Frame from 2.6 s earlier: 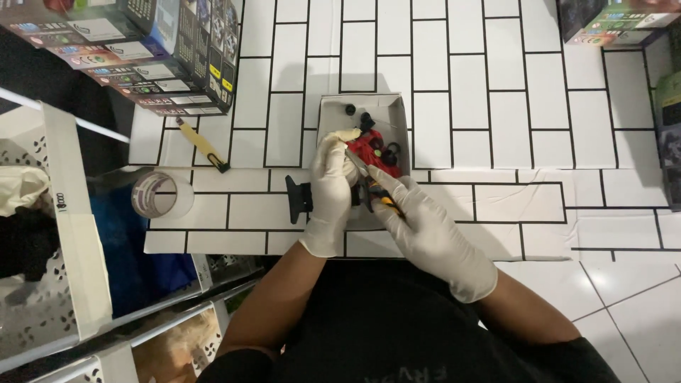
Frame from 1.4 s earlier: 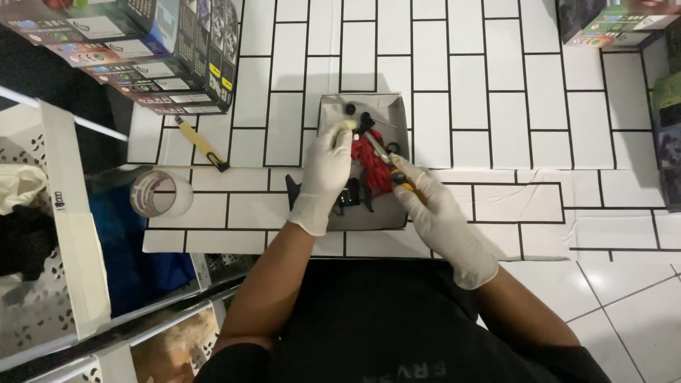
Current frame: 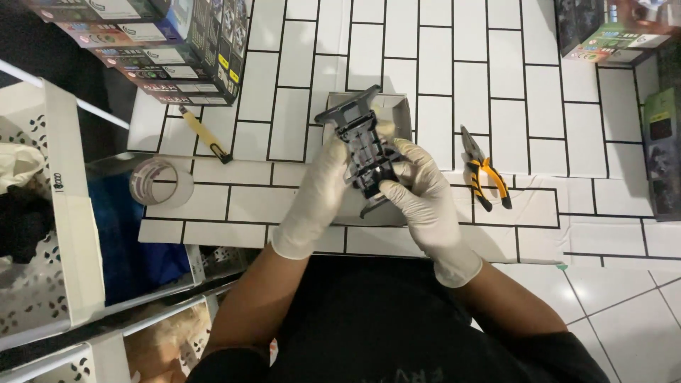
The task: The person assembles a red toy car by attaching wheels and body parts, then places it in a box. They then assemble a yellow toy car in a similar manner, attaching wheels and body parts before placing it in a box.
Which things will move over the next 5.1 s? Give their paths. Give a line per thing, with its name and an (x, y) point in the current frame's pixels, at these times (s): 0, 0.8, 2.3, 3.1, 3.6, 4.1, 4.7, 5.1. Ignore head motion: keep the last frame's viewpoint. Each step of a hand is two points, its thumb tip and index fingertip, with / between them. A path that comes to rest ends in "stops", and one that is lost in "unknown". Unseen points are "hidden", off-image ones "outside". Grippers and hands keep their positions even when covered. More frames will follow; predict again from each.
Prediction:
black toy car chassis: (363, 150) (362, 153) (348, 150) (351, 151) (346, 148) (357, 155) (368, 150) (374, 140)
red toy car body: (382, 155) (382, 155) (382, 155) (382, 155) (382, 155) (382, 155) (397, 156) (405, 145)
gray cardboard box tray: (368, 159) (368, 159) (368, 159) (368, 159) (368, 159) (368, 159) (388, 154) (394, 142)
left hand: (370, 146)/(384, 104) (364, 147)/(356, 115) (332, 92)/(345, 105) (342, 102)/(336, 100) (347, 119)/(334, 127) (333, 141)/(324, 116) (341, 148)/(334, 140) (348, 131)/(339, 118)
right hand: (373, 181)/(389, 140) (373, 182)/(367, 169) (350, 172)/(346, 167) (349, 175)/(360, 171) (349, 178)/(354, 177) (411, 151)/(417, 142) (425, 148)/(433, 162) (442, 140)/(450, 141)

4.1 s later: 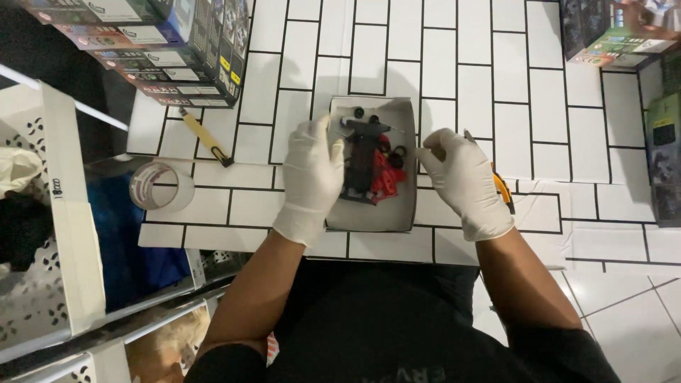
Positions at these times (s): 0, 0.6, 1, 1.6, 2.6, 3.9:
black toy car chassis: (362, 160) (372, 154) (378, 144) (385, 149) (276, 144) hidden
red toy car body: (385, 170) (402, 161) (410, 149) (416, 155) (306, 146) hidden
gray cardboard box tray: (371, 164) (393, 158) (398, 146) (405, 153) (292, 146) (320, 215)
box lid with blue car artwork: hidden hidden hidden hidden (406, 161) (347, 143)
left hand: (337, 145)/(328, 120) (344, 151)/(337, 143) (352, 135)/(343, 120) (361, 141)/(356, 131) (256, 136)/(246, 133) (314, 183)/(298, 163)
right hand: (416, 156)/(422, 146) (430, 152)/(437, 166) (446, 143)/(455, 144) (443, 145)/(452, 141) (379, 228)/(360, 211) (406, 158)/(409, 177)

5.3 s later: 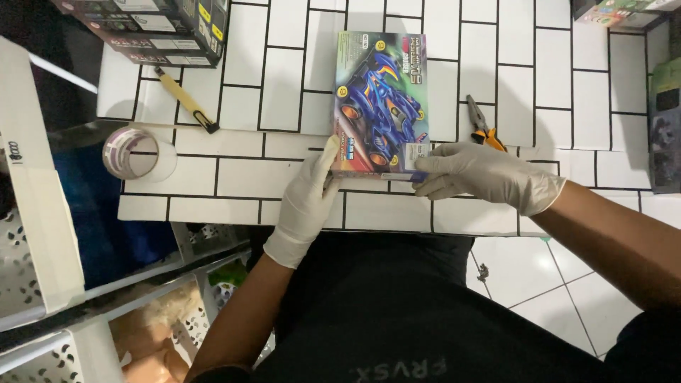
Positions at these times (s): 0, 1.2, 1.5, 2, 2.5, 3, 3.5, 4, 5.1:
box lid with blue car artwork: (381, 104) (390, 107) (394, 107) (403, 103) (405, 98) (403, 96) (405, 92) (409, 88) (401, 89)
left hand: (336, 178)/(334, 142) (354, 183)/(349, 155) (361, 184)/(360, 152) (367, 183)/(366, 148) (402, 180)/(429, 135) (427, 143)/(450, 136) (432, 142)/(454, 133) (434, 136)/(449, 125) (417, 157)/(399, 98)
right hand: (407, 160)/(420, 165) (427, 170)/(427, 167) (438, 166)/(442, 161) (441, 158)/(445, 157) (449, 155)/(449, 147) (436, 171)/(439, 163) (438, 164)/(440, 163) (438, 159)/(446, 148) (417, 173)/(434, 132)

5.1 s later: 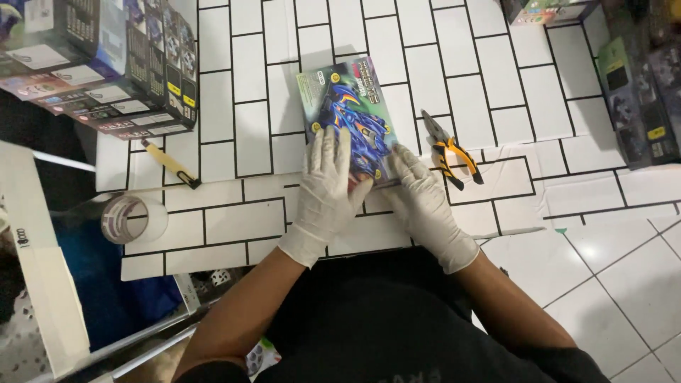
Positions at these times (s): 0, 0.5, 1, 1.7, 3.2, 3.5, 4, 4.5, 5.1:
box lid with blue car artwork: (348, 121) (327, 116) (12, 10) outside hidden hidden hidden hidden hidden
left hand: (374, 179)/(345, 130) (314, 156)/(289, 129) outside (303, 138)/(302, 137) (347, 187)/(351, 181) (351, 207)/(342, 204) (335, 240)/(330, 217) (323, 261)/(328, 253) (332, 278)/(332, 280)
right hand: (382, 193)/(388, 153) (361, 159)/(371, 132) (68, 9)/outside (294, 153)/(272, 99) (393, 194)/(363, 170) (385, 223)/(361, 221) (353, 244)/(311, 213) (320, 300)/(300, 241) (310, 313)/(299, 236)

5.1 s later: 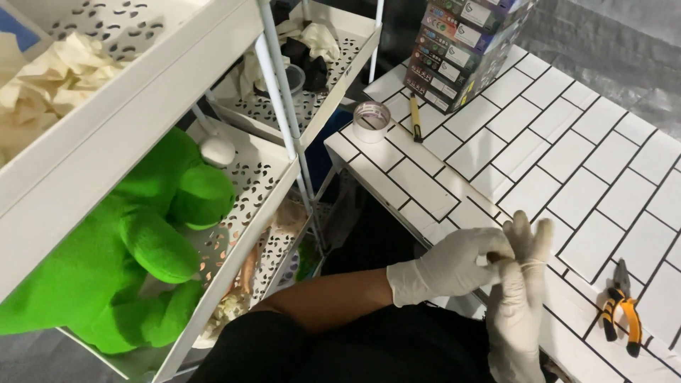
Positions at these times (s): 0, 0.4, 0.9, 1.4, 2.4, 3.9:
left hand: (512, 270)/(504, 273) (550, 247)/(560, 237) (590, 242)/(592, 240) (577, 227)/(578, 225) (572, 251)/(575, 248) (595, 347)/(597, 342)
right hand: (519, 262)/(544, 220) (542, 263)/(588, 210) (560, 245)/(585, 200) (542, 249)/(577, 198) (546, 254)/(569, 219) outside

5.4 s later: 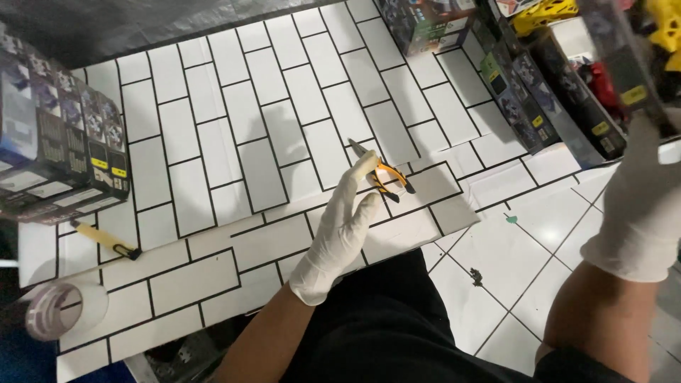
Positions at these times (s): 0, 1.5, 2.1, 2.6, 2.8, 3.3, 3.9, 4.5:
yellow toy car: hidden (302, 203) (299, 203) (298, 203) (300, 207) (301, 206) (290, 201) (286, 175)
left hand: (374, 195)/(371, 153) (295, 233)/(295, 200) (292, 232)/(294, 199) (287, 235)/(293, 203) (288, 234)/(295, 205) (288, 224)/(293, 206) (287, 226)/(285, 193) (286, 212)/(254, 176)

